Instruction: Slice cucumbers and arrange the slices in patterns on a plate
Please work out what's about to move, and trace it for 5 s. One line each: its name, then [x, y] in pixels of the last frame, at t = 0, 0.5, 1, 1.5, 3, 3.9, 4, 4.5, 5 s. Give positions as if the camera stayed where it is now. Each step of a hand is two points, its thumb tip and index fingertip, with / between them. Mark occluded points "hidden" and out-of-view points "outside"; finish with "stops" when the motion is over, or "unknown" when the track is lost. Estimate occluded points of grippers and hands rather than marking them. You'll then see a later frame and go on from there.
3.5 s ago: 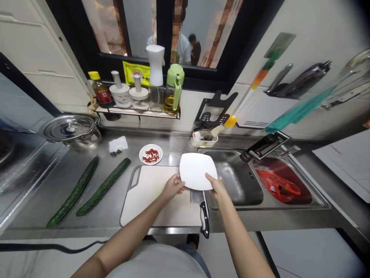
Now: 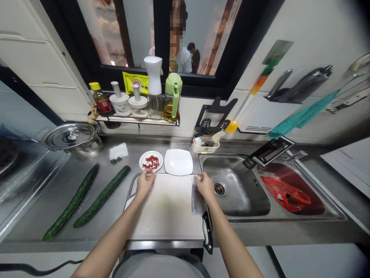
long green cucumber: [103, 197] [103, 196] [104, 194] [132, 205] [132, 208] [130, 212] stops
black-handled kitchen knife: [203, 213] [203, 212] [202, 211] [202, 211] [182, 204] [171, 203] [171, 203] [170, 203] [173, 210]
left hand: [156, 173]/[153, 171] [121, 180]/[116, 173] [120, 183]/[118, 174] [146, 202]/[148, 189] [155, 200]/[158, 187] [156, 199]/[162, 191] stops
right hand: [196, 176]/[199, 175] [203, 207]/[208, 207] [201, 206]/[206, 211] [201, 207]/[207, 210] [181, 201]/[180, 201] [172, 203]/[172, 203] [172, 203]/[172, 203] [172, 205]/[171, 205] [175, 214]/[174, 213]

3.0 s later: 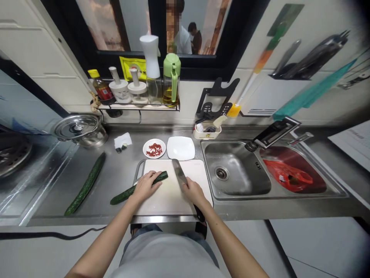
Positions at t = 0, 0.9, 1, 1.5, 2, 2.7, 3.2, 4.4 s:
black-handled kitchen knife: [186, 185] [175, 184] [175, 184] [174, 184] [177, 190] [173, 186] stops
right hand: [184, 182]/[183, 183] [176, 184]/[176, 184] [175, 184]/[176, 185] [176, 186]/[175, 187] [179, 193]/[178, 193] [176, 188]/[174, 188] stops

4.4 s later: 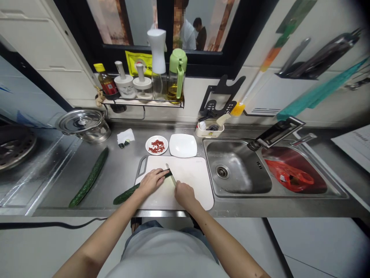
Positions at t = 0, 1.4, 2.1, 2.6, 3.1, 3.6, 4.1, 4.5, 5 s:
black-handled kitchen knife: [176, 184] [177, 186] [174, 179] [178, 188] [180, 193] [187, 194] [193, 187] [191, 189] [191, 186]
thin cucumber slice: hidden hidden hidden hidden hidden hidden [177, 177] [171, 178] [149, 159]
left hand: [164, 177]/[169, 170] [164, 177]/[169, 170] [164, 177]/[169, 171] [164, 177]/[169, 170] [164, 177]/[169, 170] [164, 177]/[167, 169] [159, 172]/[161, 167] [172, 178]/[171, 174] [151, 159]/[148, 160]
right hand: [179, 187]/[177, 187] [180, 189]/[177, 189] [176, 181]/[173, 180] [181, 192]/[179, 191] [183, 197]/[181, 197] [190, 198]/[188, 197] [195, 194]/[192, 181] [192, 194]/[188, 180] [192, 192]/[190, 180]

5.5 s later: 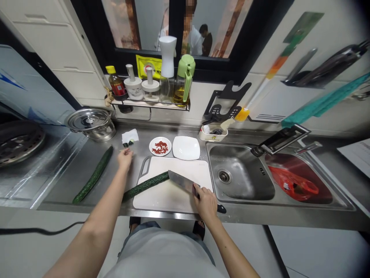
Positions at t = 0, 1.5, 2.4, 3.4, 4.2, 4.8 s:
black-handled kitchen knife: [194, 188] [180, 184] [177, 183] [179, 188] stops
right hand: [196, 194]/[194, 184] [181, 185]/[180, 185] [179, 184]/[178, 184] [182, 193]/[180, 192] stops

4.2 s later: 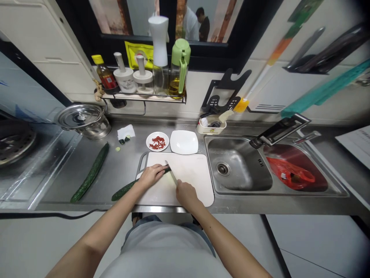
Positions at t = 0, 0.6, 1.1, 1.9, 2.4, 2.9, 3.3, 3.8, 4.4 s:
black-handled kitchen knife: [177, 183] [176, 183] [174, 178] [176, 181] [174, 178] [175, 180] [174, 177] [173, 176] [175, 181]
right hand: [180, 187]/[178, 186] [180, 186]/[178, 186] [178, 182]/[175, 181] [180, 185]/[177, 184] [178, 182]/[175, 181] [178, 184]/[176, 183] [176, 181]/[174, 180] [177, 181]/[174, 179] [179, 186]/[176, 185]

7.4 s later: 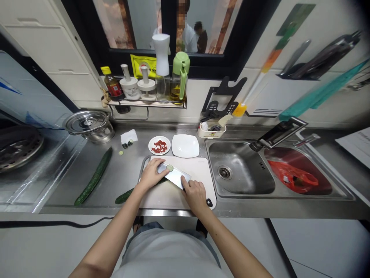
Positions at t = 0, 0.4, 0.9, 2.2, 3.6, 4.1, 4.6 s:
black-handled kitchen knife: [184, 181] [185, 184] [189, 184] [188, 183] [177, 181] stops
thin cucumber slice: [169, 168] [169, 170] [156, 162] stops
left hand: [166, 169]/[164, 161] [167, 170]/[166, 168] [155, 161]/[154, 162] [156, 163]/[156, 161] [167, 178]/[171, 174] stops
right hand: [186, 188]/[182, 177] [187, 190]/[181, 180] [190, 191]/[188, 182] [190, 186]/[189, 183] [179, 184]/[179, 185] [179, 184]/[179, 186] [180, 187]/[179, 187]

